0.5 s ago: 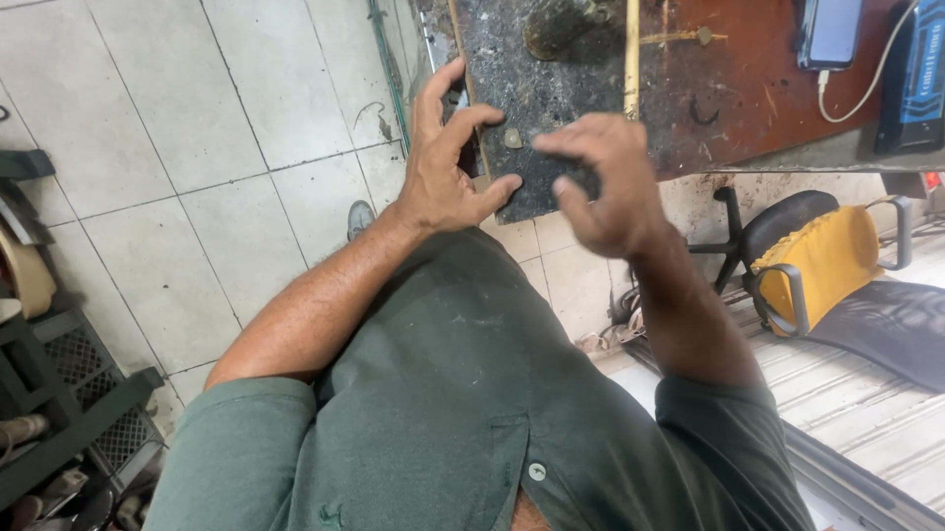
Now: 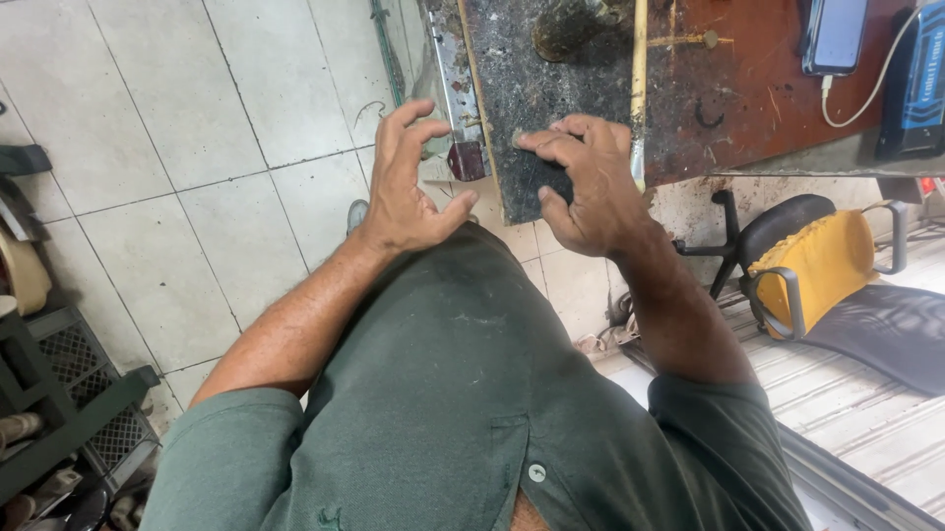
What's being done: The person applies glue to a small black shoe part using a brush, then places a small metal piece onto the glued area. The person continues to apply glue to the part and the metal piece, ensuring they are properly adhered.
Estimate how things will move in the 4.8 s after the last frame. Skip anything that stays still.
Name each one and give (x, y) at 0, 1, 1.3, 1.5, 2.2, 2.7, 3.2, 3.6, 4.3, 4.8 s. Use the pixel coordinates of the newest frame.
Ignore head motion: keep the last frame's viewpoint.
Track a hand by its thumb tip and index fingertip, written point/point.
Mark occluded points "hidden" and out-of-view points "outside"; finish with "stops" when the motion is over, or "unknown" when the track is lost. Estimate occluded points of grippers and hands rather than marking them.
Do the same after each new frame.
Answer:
small round metal piece: (520, 139) (520, 139) (520, 139) (520, 139) (520, 139) (518, 144) (512, 152) (595, 100) (732, 15) hidden
left hand: (471, 197)/(450, 130) (441, 208)/(412, 153) (437, 210)/(410, 154) (436, 211)/(409, 156) (422, 213)/(402, 163) (421, 214)/(403, 165) (421, 212)/(403, 165) (425, 213)/(403, 158) (425, 209)/(396, 167) (411, 208)/(386, 170)
right hand: (546, 191)/(536, 151) (546, 183)/(536, 155) (549, 183)/(537, 155) (549, 182)/(532, 154) (545, 178)/(529, 131) (539, 193)/(520, 156) (525, 166)/(517, 114) (526, 154)/(513, 126) (740, 23)/(742, 18) (737, 119)/(749, 104)

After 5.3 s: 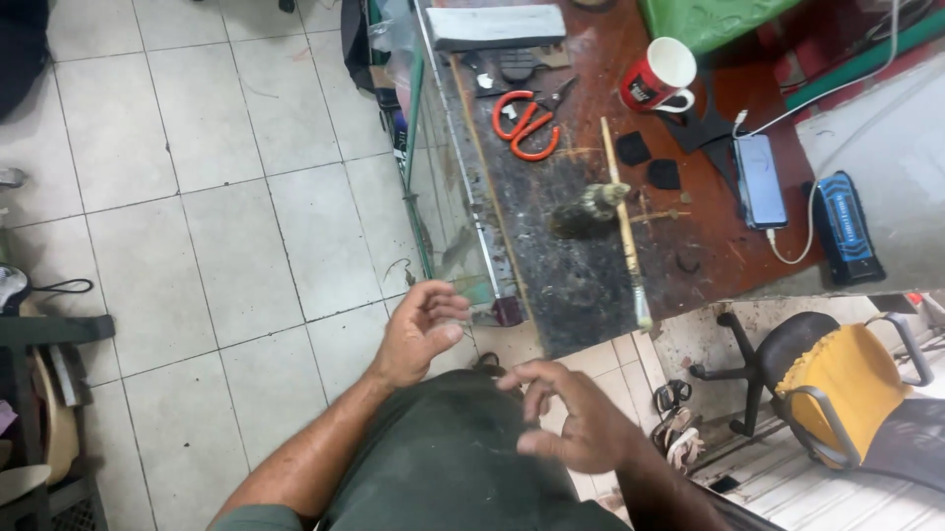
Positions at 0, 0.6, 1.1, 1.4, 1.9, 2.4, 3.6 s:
left hand: (452, 330)/(453, 288) (392, 371)/(413, 304) (303, 394)/(304, 313) (5, 292)/(131, 231) (119, 183)/(199, 182) (338, 157)/(359, 117) outside
right hand: (518, 440)/(512, 368) (380, 439)/(384, 391) (294, 396)/(312, 315) (101, 346)/(135, 242) (89, 310)/(76, 226) (302, 319)/(323, 256) (478, 82)/(489, 68)

